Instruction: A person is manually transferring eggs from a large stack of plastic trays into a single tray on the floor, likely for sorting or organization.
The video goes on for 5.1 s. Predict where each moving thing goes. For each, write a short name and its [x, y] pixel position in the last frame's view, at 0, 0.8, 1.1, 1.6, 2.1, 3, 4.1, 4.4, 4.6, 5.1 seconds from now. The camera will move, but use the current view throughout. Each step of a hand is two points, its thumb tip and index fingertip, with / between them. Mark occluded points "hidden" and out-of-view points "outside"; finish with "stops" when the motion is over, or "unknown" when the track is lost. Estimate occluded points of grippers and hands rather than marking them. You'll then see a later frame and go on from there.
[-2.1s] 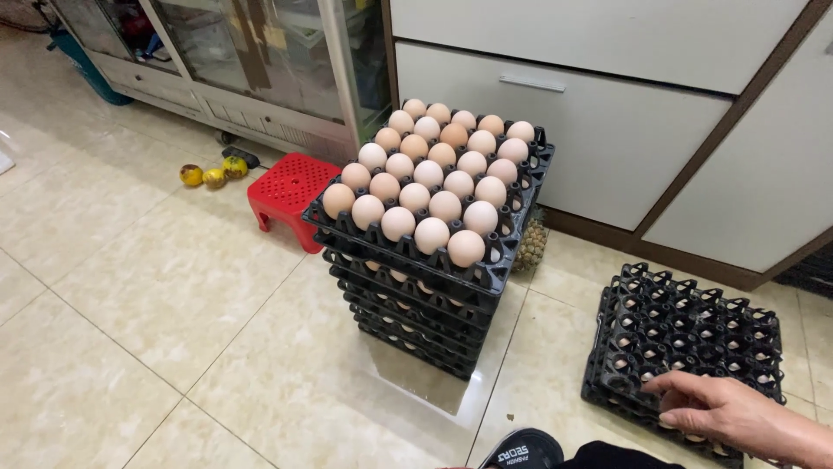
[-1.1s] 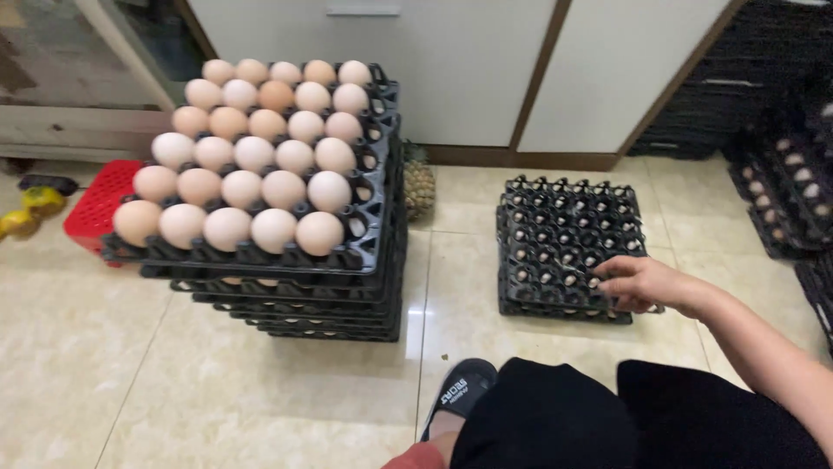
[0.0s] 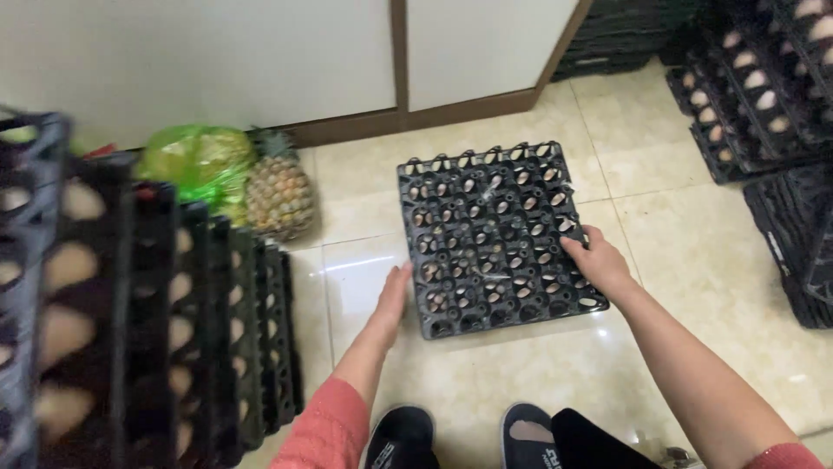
black plastic egg tray: [498, 238] [567, 257] [587, 233] [408, 272] [414, 305] [398, 297] stops
light brown egg: hidden hidden hidden [504, 206] [504, 206] [505, 210] [440, 305] [432, 330] [373, 286] [338, 229]
left hand: [406, 261]/[394, 269] [503, 276]/[494, 274] [504, 274]/[496, 263] [353, 314]/[322, 300] [365, 338]/[345, 324] [422, 350]/[405, 310] [466, 348]/[450, 306] [464, 361]/[454, 329] [398, 304]/[381, 286] [344, 242]/[332, 229]
right hand: [560, 238]/[585, 233] [638, 262]/[658, 264] [665, 250]/[679, 251] [453, 289]/[475, 254] [453, 323]/[474, 297] [509, 225]/[497, 200] [469, 333]/[453, 288] [450, 355]/[440, 306] [470, 314]/[459, 284] [560, 229]/[556, 219]

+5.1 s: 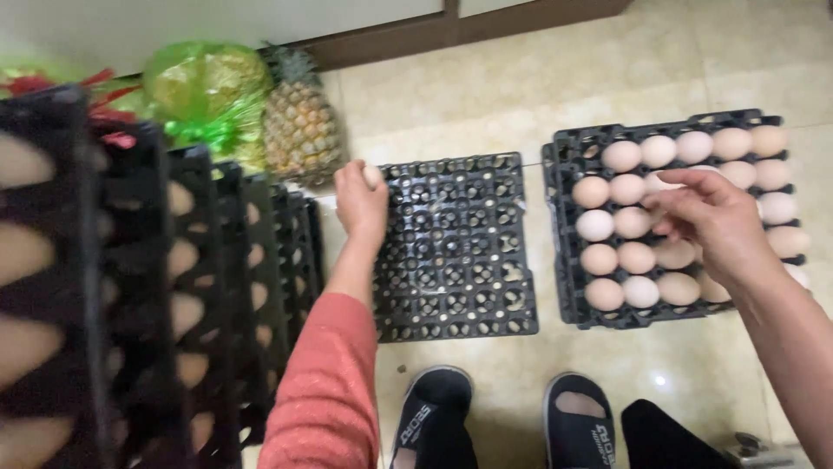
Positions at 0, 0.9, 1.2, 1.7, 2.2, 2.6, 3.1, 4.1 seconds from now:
light brown egg: [591, 191] [582, 198] [568, 213] [409, 176] [401, 179] stops
pale cream egg: [595, 225] [595, 225] [595, 225] [595, 225] [595, 225] [578, 235] [566, 249] [429, 181]
left hand: [376, 182]/[362, 165] [506, 248]/[514, 222] [563, 244]/[562, 193] [417, 187]/[400, 162] [412, 195]/[398, 167] [504, 245]/[512, 219] [561, 269]/[571, 226] [433, 198]/[431, 170]
right hand: [670, 194]/[664, 177] [587, 217]/[565, 168] [557, 232]/[548, 164] [566, 192]/[563, 158] [597, 238]/[577, 196] [597, 255]/[557, 205] [566, 268]/[561, 192] [608, 283]/[564, 242]

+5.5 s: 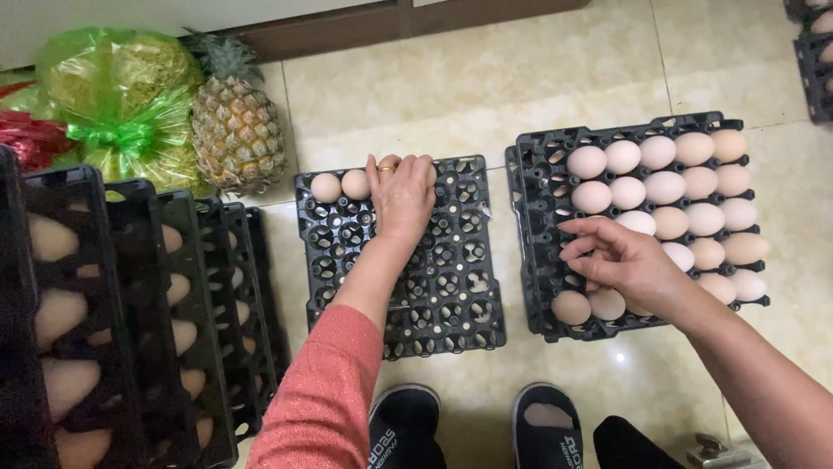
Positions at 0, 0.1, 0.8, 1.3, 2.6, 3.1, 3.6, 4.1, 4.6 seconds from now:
light brown egg: [571, 307] [571, 307] [567, 305] [495, 220] [450, 174] stops
pale cream egg: [607, 304] [607, 304] hidden hidden [605, 300] [535, 275] [463, 201] [452, 206] [452, 206]
light brown egg: [604, 269] [604, 269] [604, 269] [604, 269] [604, 269] [604, 269] [604, 269] [598, 269] [579, 297]
left hand: [422, 189]/[428, 166] [423, 187]/[424, 163] [549, 340]/[556, 295] [494, 232]/[498, 207] [545, 332]/[566, 296] [535, 295]/[539, 263] [460, 216]/[463, 186] [491, 249]/[498, 224] [567, 311]/[578, 279]
right hand: [579, 264]/[562, 230] [582, 283]/[560, 243] [569, 333]/[554, 255] [564, 307]/[559, 235] [603, 318]/[617, 281] [565, 316]/[570, 272] [645, 282]/[641, 250] [603, 286]/[601, 248] [557, 324]/[570, 278]

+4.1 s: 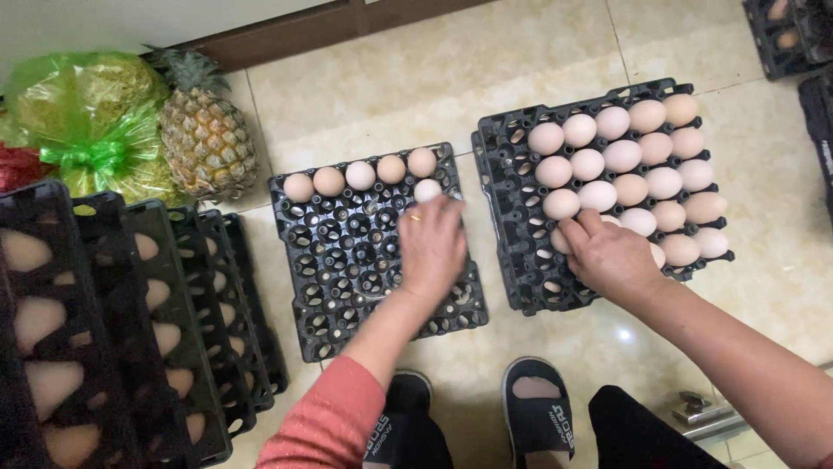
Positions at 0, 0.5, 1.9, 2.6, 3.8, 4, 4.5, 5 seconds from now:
light brown egg: [564, 238] [543, 265] [387, 196] stops
beige egg: [561, 205] [561, 205] [552, 204] [399, 226] [355, 202] stops
pinkish beige egg: [553, 172] [553, 172] [553, 172] [553, 172] [543, 180] [494, 236] [386, 234] [326, 206]
pale pink egg: [545, 138] [545, 138] [545, 138] [545, 138] [545, 138] [545, 138] [545, 138] [528, 133]
left hand: [460, 230]/[464, 203] [535, 280]/[540, 247] [473, 277]/[477, 244] [407, 241]/[389, 210] [458, 277]/[453, 251] [485, 273]/[459, 232] [403, 243]/[379, 218] [335, 218]/[321, 189]
right hand: [573, 256]/[567, 218] [528, 294]/[538, 250] [557, 231]/[560, 189] [502, 270]/[499, 229] [546, 201]/[560, 166] [500, 261]/[496, 213] [471, 271]/[449, 219] [537, 159]/[536, 122]

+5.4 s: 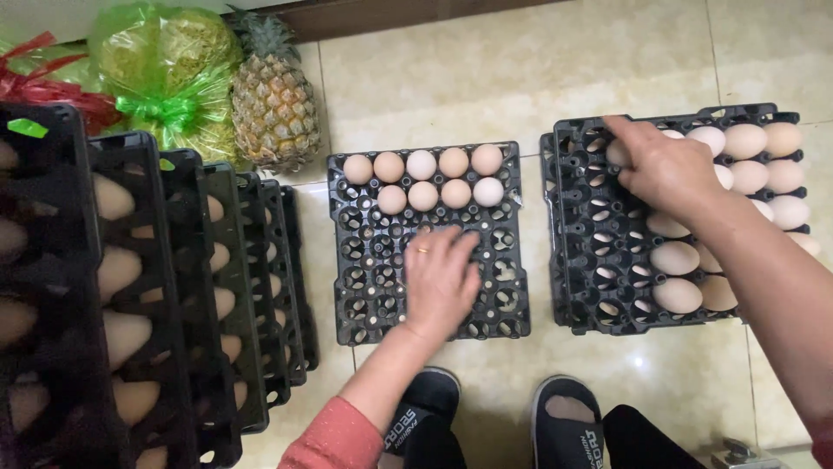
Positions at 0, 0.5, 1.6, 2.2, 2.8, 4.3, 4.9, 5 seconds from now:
pale pink egg: [620, 152] [562, 270] [364, 201] [371, 209] stops
light brown egg: [677, 296] [677, 296] [677, 296] [693, 313] [525, 347] [371, 239] stops
pinkish beige egg: [674, 258] [674, 258] [674, 258] [674, 258] [674, 258] [664, 262] [581, 334] [565, 340]
left hand: [472, 265]/[472, 234] [548, 283]/[564, 242] [386, 225]/[361, 199] [514, 355]/[522, 322] [550, 354]/[518, 303] [492, 328]/[495, 296] [567, 353]/[581, 317] [556, 356]/[565, 322]
right hand: [632, 177]/[612, 118] [550, 299]/[543, 211] [702, 281]/[703, 264] [681, 311]/[695, 280] [522, 346]/[517, 303] [675, 281]/[676, 246] [554, 356]/[562, 309] [541, 361]/[547, 316]

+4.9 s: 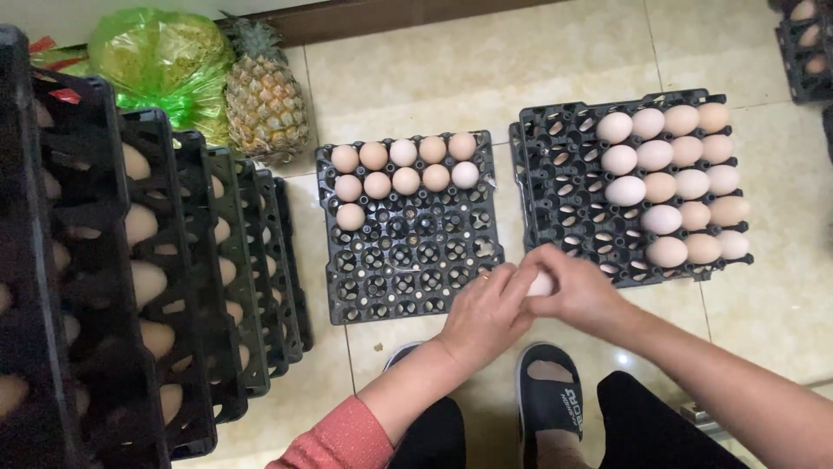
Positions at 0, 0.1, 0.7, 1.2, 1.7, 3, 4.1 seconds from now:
pinkish beige egg: [539, 283] [525, 291] [374, 212] [357, 213] stops
pale cream egg: [625, 191] [625, 191] [625, 191] [611, 193] [612, 191] [412, 218] [385, 218]
left hand: [529, 304]/[536, 266] [520, 308]/[523, 273] [386, 223]/[376, 202] [408, 266]/[393, 237] [382, 246]/[387, 216] [419, 233]/[410, 202] [466, 322]/[473, 305]
right hand: [518, 308]/[523, 268] [507, 314]/[510, 275] [598, 222]/[601, 207] [617, 215]/[614, 175] [625, 212]/[622, 176] [533, 262]/[528, 221] [597, 188]/[589, 150]

